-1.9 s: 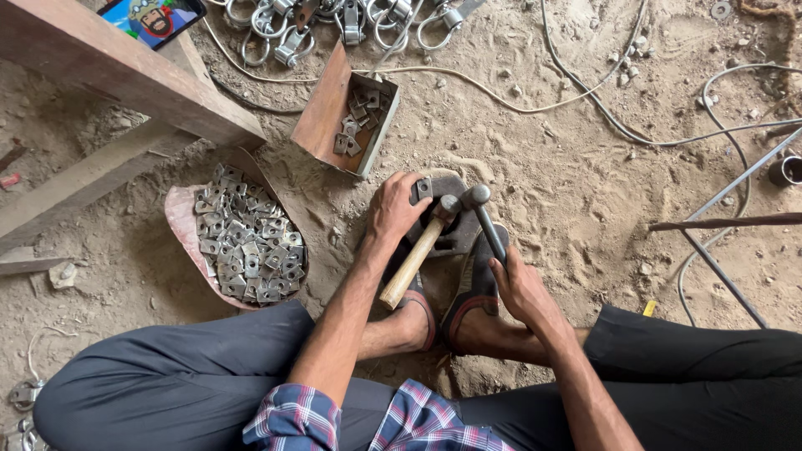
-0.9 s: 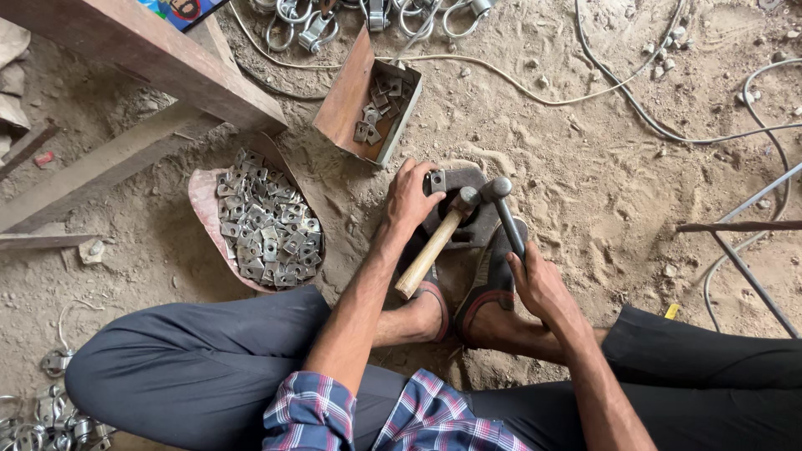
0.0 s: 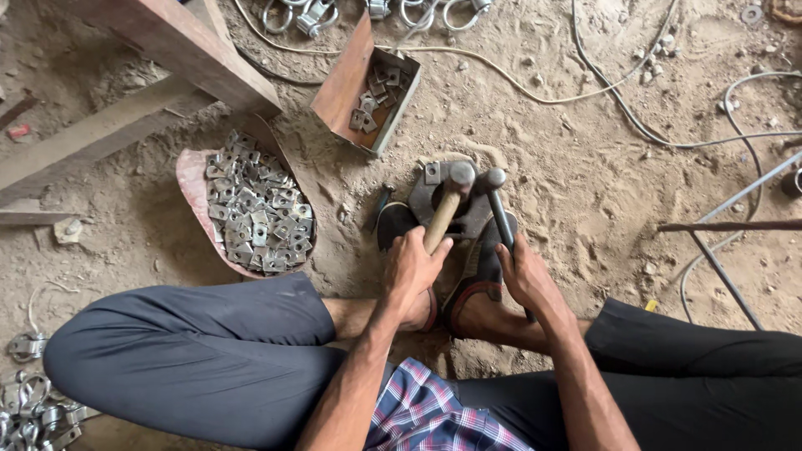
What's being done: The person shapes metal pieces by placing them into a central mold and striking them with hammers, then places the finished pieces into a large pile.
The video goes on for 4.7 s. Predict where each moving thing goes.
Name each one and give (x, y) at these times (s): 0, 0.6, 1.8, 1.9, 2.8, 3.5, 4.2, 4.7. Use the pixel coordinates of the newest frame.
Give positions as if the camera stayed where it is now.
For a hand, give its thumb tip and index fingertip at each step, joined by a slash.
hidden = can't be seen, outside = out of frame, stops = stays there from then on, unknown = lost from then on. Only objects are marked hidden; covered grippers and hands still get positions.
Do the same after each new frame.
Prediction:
wooden-handled hammer: (441, 220) (416, 208) (423, 210) (422, 211) (424, 207) (423, 206) (435, 226) (430, 224)
metal-handled hammer: (505, 231) (504, 230) (506, 230) (505, 228) (479, 207) (493, 215) (525, 230) (506, 244)
left hand: (450, 238)/(429, 241) (433, 227)/(409, 226) (437, 228)/(410, 222) (437, 226)/(410, 220) (432, 223)/(416, 229) (437, 222)/(410, 218) (435, 253)/(415, 244) (434, 186)/(408, 172)
right hand: (502, 250)/(509, 249) (501, 250)/(506, 251) (500, 248)/(505, 247) (505, 243)/(509, 247) (482, 230)/(481, 240) (498, 234)/(493, 250) (532, 244)/(514, 266) (510, 255)/(506, 278)

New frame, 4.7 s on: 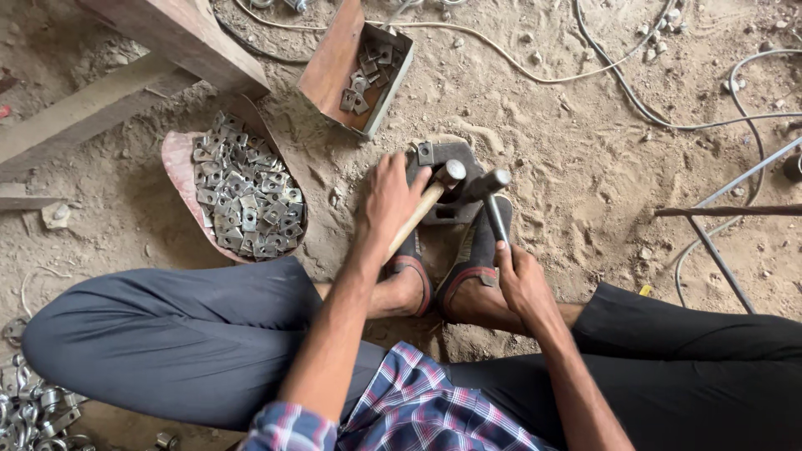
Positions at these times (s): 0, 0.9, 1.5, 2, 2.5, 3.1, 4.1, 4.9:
wooden-handled hammer: (421, 209) (421, 209) (429, 201) (425, 213) (438, 186) stops
metal-handled hammer: (499, 231) (500, 230) (494, 227) (497, 233) (491, 227) (491, 224) (493, 223) (516, 184)
small square metal plate with hole: (425, 153) (454, 152) (456, 151) (456, 151) hidden hidden hidden hidden
left hand: (426, 172)/(399, 157) (450, 159)/(461, 143) (427, 197)/(404, 199) (445, 228)/(425, 231) (455, 194)/(435, 194) (463, 195)/(444, 200) (458, 199)/(433, 191) (457, 199)/(437, 200)
right hand: (503, 241)/(499, 265) (503, 239)/(497, 266) (498, 237)/(493, 261) (496, 238)/(494, 263) (495, 238)/(493, 266) (496, 237)/(495, 261) (497, 238)/(502, 257) (511, 201)/(517, 215)

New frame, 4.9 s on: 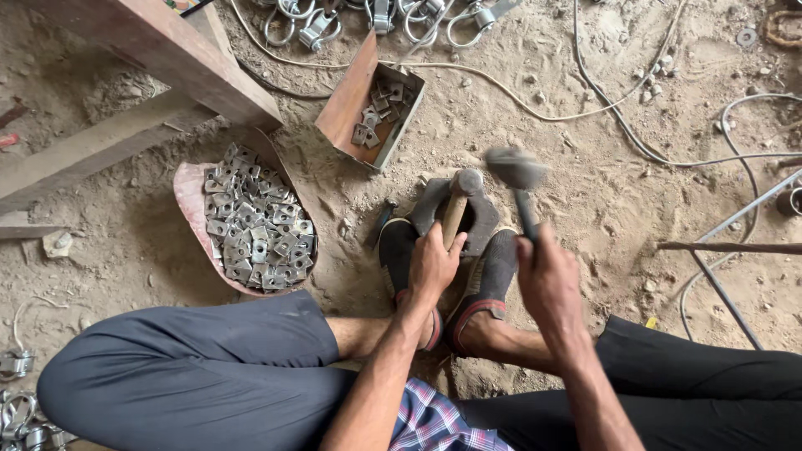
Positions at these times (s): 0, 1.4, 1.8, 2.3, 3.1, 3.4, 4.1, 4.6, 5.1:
metal-handled hammer: (528, 223) (503, 261) (497, 266) (500, 275) stops
right hand: (523, 240)/(527, 252) (509, 277)/(508, 294) (500, 282)/(503, 293) (542, 315)/(559, 284) (450, 332)/(451, 318) (442, 339)/(442, 327) (447, 336)/(449, 327) (448, 326)/(450, 320) (621, 294)/(636, 279)

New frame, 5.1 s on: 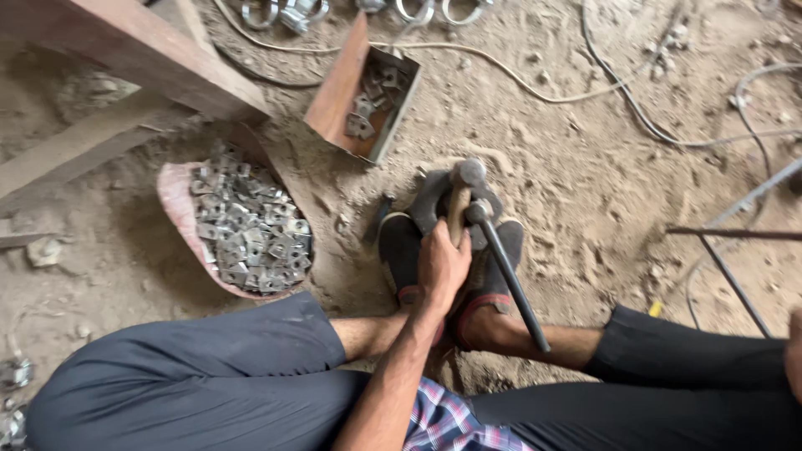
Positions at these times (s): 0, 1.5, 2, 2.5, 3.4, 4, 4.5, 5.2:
wooden-handled hammer: (457, 213) (444, 211) (452, 216) (455, 215) (457, 214) (440, 214) (454, 248) (453, 253)
metal-handled hammer: (505, 267) (502, 255) (502, 255) (502, 253) (511, 215) (507, 261) (515, 266) (515, 265)
left hand: (467, 229)/(447, 224) (463, 226)/(446, 229) (467, 231)/(445, 224) (468, 230)/(451, 235) (469, 229)/(452, 229) (458, 228)/(437, 233) (476, 254)/(455, 264) (452, 176)/(451, 171)
right hand: (629, 286)/(645, 270) (497, 259)/(499, 270) (494, 258)/(502, 273) (494, 256)/(501, 272) (522, 217)/(510, 248) (513, 261)/(508, 287) (521, 258)/(507, 288) (524, 258)/(508, 288)

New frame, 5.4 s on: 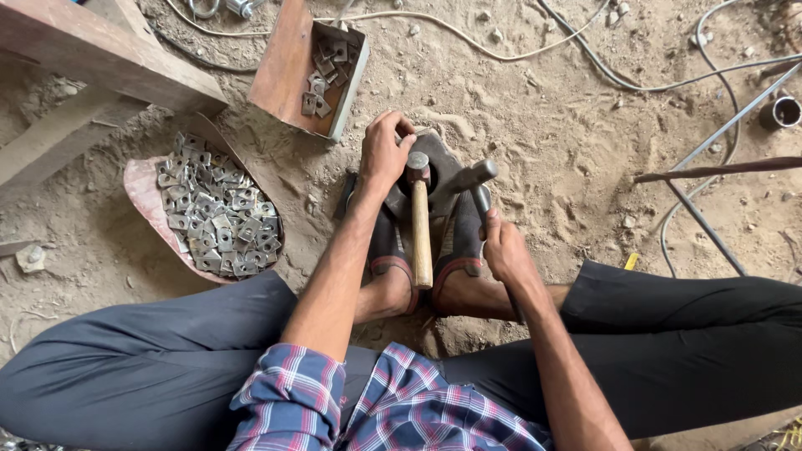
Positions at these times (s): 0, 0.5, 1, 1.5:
small square metal plate with hole: (407, 138) (422, 143) (430, 143) (431, 140)

